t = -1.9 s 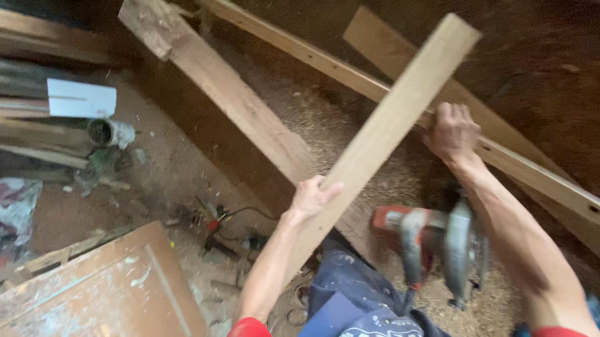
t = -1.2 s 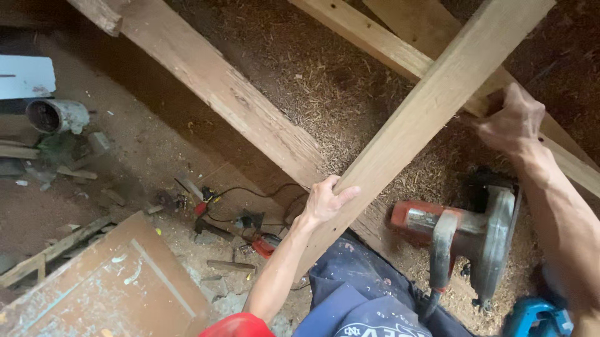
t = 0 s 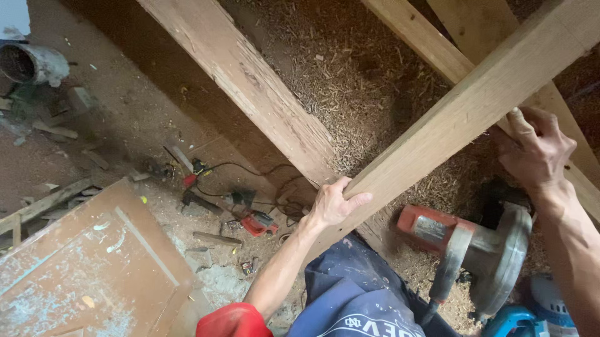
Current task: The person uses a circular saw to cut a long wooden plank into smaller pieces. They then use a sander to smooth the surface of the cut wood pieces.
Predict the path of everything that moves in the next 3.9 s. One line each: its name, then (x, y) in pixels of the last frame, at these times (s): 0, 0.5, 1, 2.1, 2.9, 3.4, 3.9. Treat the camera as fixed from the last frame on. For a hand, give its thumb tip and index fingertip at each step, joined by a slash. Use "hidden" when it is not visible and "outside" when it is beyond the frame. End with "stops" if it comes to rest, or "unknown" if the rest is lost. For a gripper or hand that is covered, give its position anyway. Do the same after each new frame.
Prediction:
short pale wooden plank: (441, 133) (422, 138) (395, 124) (396, 129) (337, 177) (327, 210) (330, 219)
long wooden rail with holes: (506, 117) (504, 120) (478, 125) (460, 113) (487, 161) (487, 161) hidden
red and silver circular saw: (472, 251) (472, 251) (472, 251) (472, 251) (472, 251) (393, 232) outside
left hand: (369, 197)/(355, 184) (364, 191)/(354, 180) (347, 188)/(343, 178) (346, 190)/(341, 180) (283, 225)/(264, 209) (277, 218)/(259, 206) (272, 202)/(270, 188)
right hand: (496, 127)/(511, 113) (508, 135)/(524, 109) (477, 136)/(507, 113) (478, 132)/(491, 111) (386, 312)/(396, 305) (358, 255)/(377, 240) outside

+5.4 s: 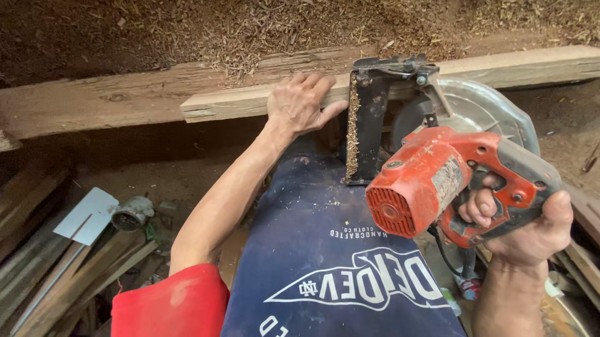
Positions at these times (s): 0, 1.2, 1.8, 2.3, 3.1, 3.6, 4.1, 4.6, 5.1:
short pale wooden plank: (412, 82) (398, 89) (397, 89) (397, 88) (395, 87) (397, 86) stops
right hand: (572, 197)/(495, 194) (566, 212)/(494, 205) (570, 208)/(497, 203) (577, 209)/(500, 202) (583, 208)/(502, 202) (581, 203)/(501, 196) (579, 207)/(504, 196) (560, 207)/(507, 194) (526, 206)/(508, 183)

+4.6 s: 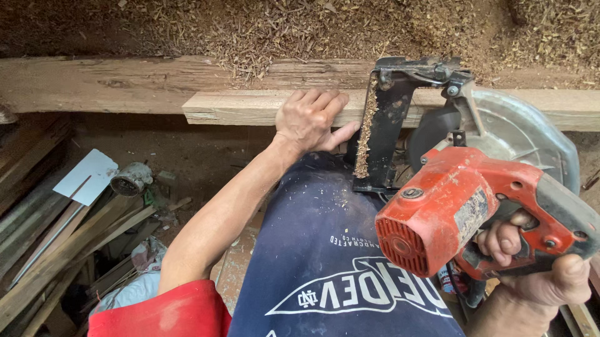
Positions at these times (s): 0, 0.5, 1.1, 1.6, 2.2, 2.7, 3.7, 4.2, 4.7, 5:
short pale wooden plank: (423, 104) (425, 104) (421, 104) (413, 105) (388, 76) (345, 57) (326, 61) (320, 61) stops
red and silver circular saw: (473, 193) (475, 188) (495, 154) (583, 112) (435, 204) (224, 180) (279, 166) (284, 163) (292, 163) (292, 161)
left hand: (359, 123)/(343, 98) (358, 125)/(343, 99) (360, 121)/(346, 96) (360, 116)/(336, 89) (187, 75)/(199, 64) (181, 77)/(197, 61) (205, 76)/(214, 74) (202, 74)/(211, 76) stops
right hand: (575, 261)/(520, 232) (541, 258)/(525, 227) (563, 225)/(541, 210) outside/(594, 223) (444, 283)/(447, 275) (253, 242)/(257, 194) (350, 227)/(313, 211) (353, 223)/(319, 208) (365, 223)/(326, 210) (360, 224)/(328, 208)

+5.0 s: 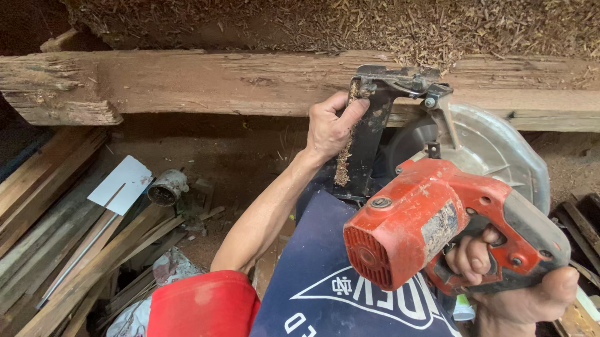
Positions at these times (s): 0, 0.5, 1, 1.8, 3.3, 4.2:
short pale wooden plank: (521, 109) (527, 106) (532, 105) (546, 103) (530, 70) (471, 84)
red and silver circular saw: (447, 198) (451, 193) (453, 187) (461, 175) outside (594, 225)
left hand: (364, 104)/(365, 104) (364, 109)/(364, 106) (364, 109)/(363, 104) (363, 108)/(361, 109) (434, 79)/(453, 43) (396, 77)/(426, 60)
right hand: (574, 275)/(491, 248) (574, 279)/(497, 244) (569, 273)/(501, 236) (531, 259)/(515, 212) outside (581, 289)/(595, 262)

